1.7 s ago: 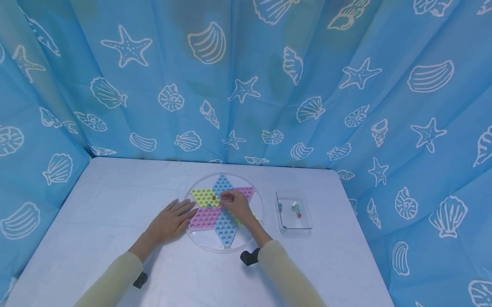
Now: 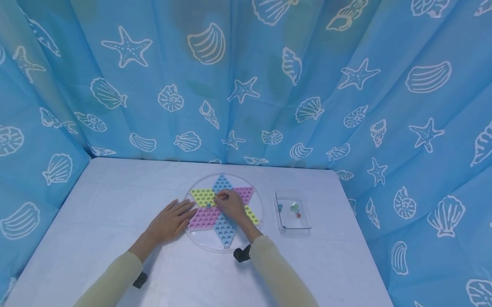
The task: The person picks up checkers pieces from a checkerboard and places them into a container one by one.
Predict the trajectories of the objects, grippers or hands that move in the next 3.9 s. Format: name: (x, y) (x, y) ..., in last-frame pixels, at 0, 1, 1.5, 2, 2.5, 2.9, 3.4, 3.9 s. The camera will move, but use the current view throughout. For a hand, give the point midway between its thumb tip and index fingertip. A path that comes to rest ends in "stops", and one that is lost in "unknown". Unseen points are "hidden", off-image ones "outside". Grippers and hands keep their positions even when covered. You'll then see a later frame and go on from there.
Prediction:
amber glass marble: (215, 198) (240, 194) (260, 194) (276, 197) (282, 200) (280, 202) hidden hidden
right hand: (221, 197) (244, 192) (264, 192) (279, 195) (285, 197) (284, 198) stops

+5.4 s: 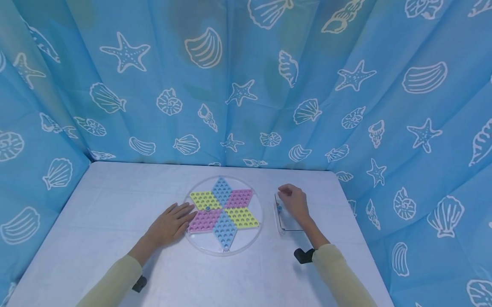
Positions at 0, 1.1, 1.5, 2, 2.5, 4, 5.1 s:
blue glass marble: (208, 209) (208, 209) (208, 209) (208, 209) (208, 209) (214, 205) (252, 200)
right hand: (280, 189) (240, 195) (228, 200) (219, 205) (215, 205) (219, 203) (255, 198)

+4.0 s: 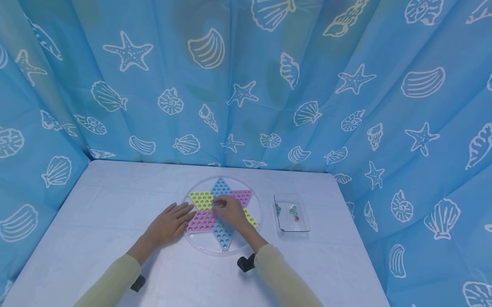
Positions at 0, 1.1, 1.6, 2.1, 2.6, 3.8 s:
blue glass marble: (214, 205) (252, 201) (269, 202) (280, 207) (284, 211) (281, 212)
right hand: (218, 203) (255, 199) (272, 200) (282, 205) (286, 210) (284, 212)

